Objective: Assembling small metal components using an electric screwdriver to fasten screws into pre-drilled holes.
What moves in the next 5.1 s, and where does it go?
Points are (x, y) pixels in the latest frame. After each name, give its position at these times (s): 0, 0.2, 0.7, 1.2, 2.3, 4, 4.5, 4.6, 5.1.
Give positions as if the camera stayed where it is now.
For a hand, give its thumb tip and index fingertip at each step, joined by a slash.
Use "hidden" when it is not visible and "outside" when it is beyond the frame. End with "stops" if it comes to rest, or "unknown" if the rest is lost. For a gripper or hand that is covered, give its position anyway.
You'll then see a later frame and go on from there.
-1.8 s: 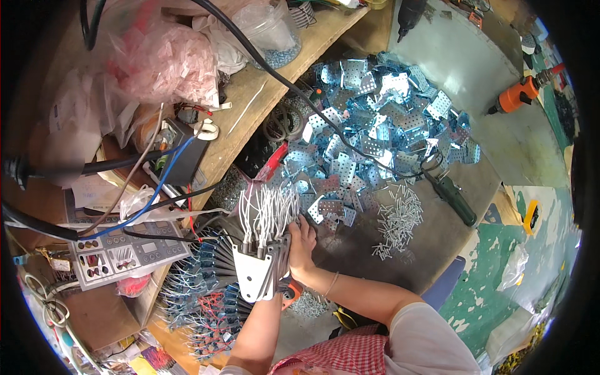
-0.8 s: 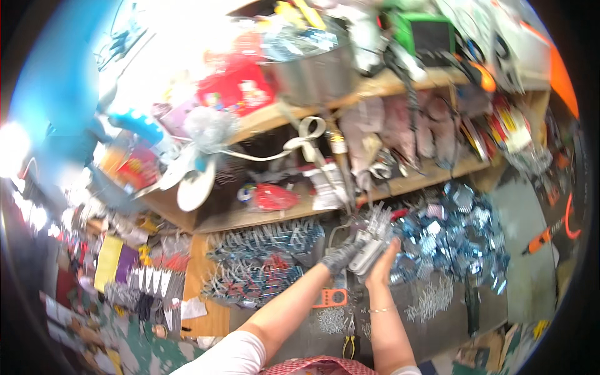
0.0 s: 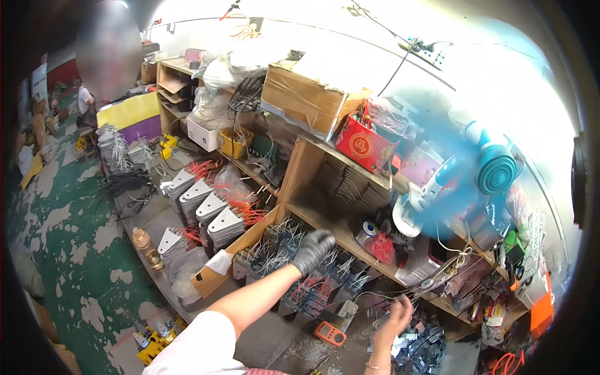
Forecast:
stack of triangular metal plates with white wires: (336, 180) (336, 180) (332, 182) (341, 197) (339, 178) (345, 183) (352, 175) (344, 176) (341, 178)
left hand: (335, 241)/(332, 235) (319, 212)/(314, 202) (321, 185)/(318, 183) (355, 202)/(348, 198) (326, 185)/(321, 176) (320, 183)/(318, 170) (326, 179)/(315, 169) (322, 181)/(310, 172) (329, 187)/(320, 177)
right hand: (397, 304)/(400, 298) (354, 275)/(357, 267) (329, 210)/(335, 204) (353, 201)/(368, 202) (510, 104)/(405, 86) unknown

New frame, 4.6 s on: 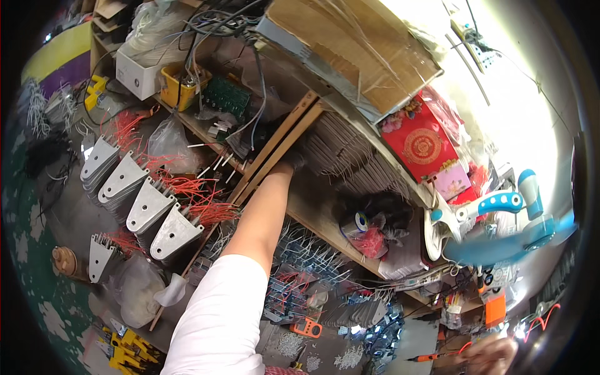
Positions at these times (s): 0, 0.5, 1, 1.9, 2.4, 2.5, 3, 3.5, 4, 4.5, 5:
stack of triangular metal plates with white wires: (324, 145) (326, 150) (325, 152) (330, 157) (325, 165) (313, 171) (312, 290) (368, 368) (354, 359) (340, 344) (341, 339)
left hand: (285, 143)/(270, 129) (296, 153)/(284, 137) (310, 163)/(301, 144) (336, 160)/(340, 133) (295, 161)/(310, 169) (275, 172)/(295, 179) (255, 282)/(273, 283) (326, 352)/(338, 347) (336, 360)/(340, 349) (326, 345)/(325, 338) (336, 339)/(334, 332)
right hand: (499, 368)/(484, 348) (390, 295)/(377, 281) (336, 159)/(322, 147) (352, 152)/(334, 135) (332, 171)/(302, 156) (318, 179)/(283, 168) (314, 287)/(276, 273) (359, 358)/(341, 344) (342, 355)/(329, 347) (334, 344)/(323, 342) (325, 337)/(316, 335)

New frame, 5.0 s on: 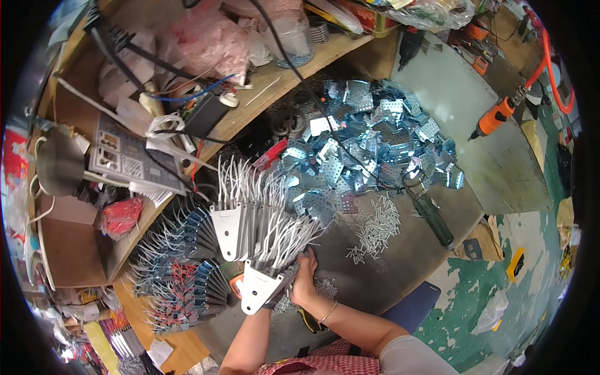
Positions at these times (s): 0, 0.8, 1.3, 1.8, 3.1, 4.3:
stack of triangular metal plates with white wires: (68, 223) (68, 223) (68, 223) (68, 223) (68, 223) (96, 194)
blue spool of solder wire: (110, 225) (110, 225) (110, 225) (110, 225) (111, 241) (95, 266)
left hand: (292, 263)/(288, 251) (252, 298)/(253, 272) (177, 345)/(180, 317) (137, 364)/(137, 349) (127, 301)/(128, 290) (103, 187)/(98, 176)
right hand: (300, 256)/(306, 248) (322, 240)/(309, 228) (246, 329)/(252, 298) (124, 254)/(111, 239) (120, 241)/(107, 220) (88, 174)/(89, 181)

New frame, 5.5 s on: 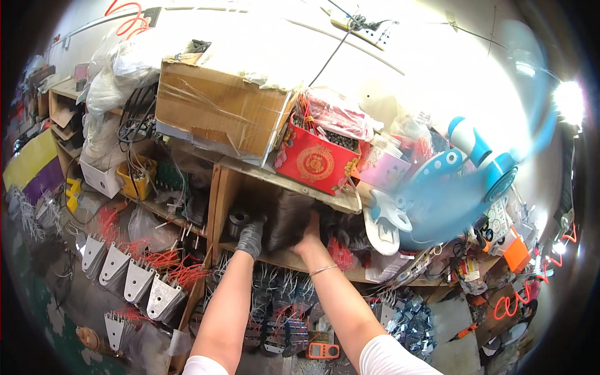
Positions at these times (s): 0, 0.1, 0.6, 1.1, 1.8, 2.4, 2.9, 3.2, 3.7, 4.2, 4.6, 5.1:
stack of triangular metal plates with white wires: (289, 218) (324, 219) (306, 219) (290, 231) (320, 357) outside outside outside (374, 368) (376, 364) (366, 364) (362, 364)
left hand: (258, 214)/(263, 218) (295, 203)/(310, 204) (290, 204)/(310, 212) (259, 236)/(285, 240) (310, 360)/(322, 354) outside (360, 369)/(358, 365) (357, 366)/(352, 363) (359, 361)/(351, 357) (358, 368)/(351, 366) outside/(337, 374) outside/(334, 372)
right hand: (311, 207)/(288, 205) (346, 207)/(321, 202) (326, 207)/(293, 212) (298, 234)/(271, 230) (339, 346)/(316, 336) outside (349, 369)/(346, 365) (336, 373)/(352, 365) (378, 363)/(372, 358) (381, 359)/(376, 355) outside outside

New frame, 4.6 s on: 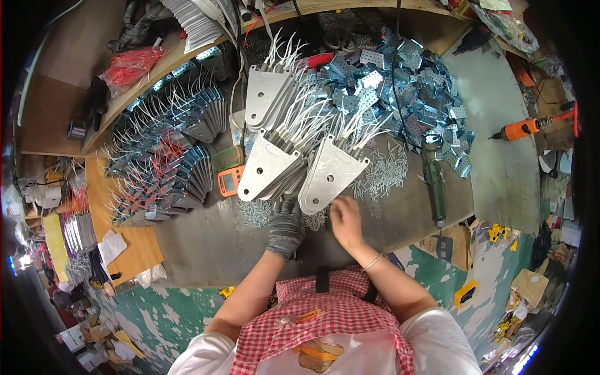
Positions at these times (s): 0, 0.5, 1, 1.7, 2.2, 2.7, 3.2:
stack of triangular metal plates with white wires: (329, 174) (329, 173) (318, 172) (315, 169) (314, 172) (313, 179) (301, 191)
left hand: (300, 214)/(298, 201) (308, 205)/(300, 195) (301, 200)/(294, 190) (297, 199)/(291, 193) (296, 214)/(296, 202) (308, 210)/(292, 193) (302, 219)/(288, 200)
right hand: (329, 211)/(331, 198) (327, 210)/(326, 199) (327, 212)/(323, 201) (319, 214)/(312, 201) (325, 213)/(315, 203) (334, 195)/(336, 185) (328, 200)/(330, 190)

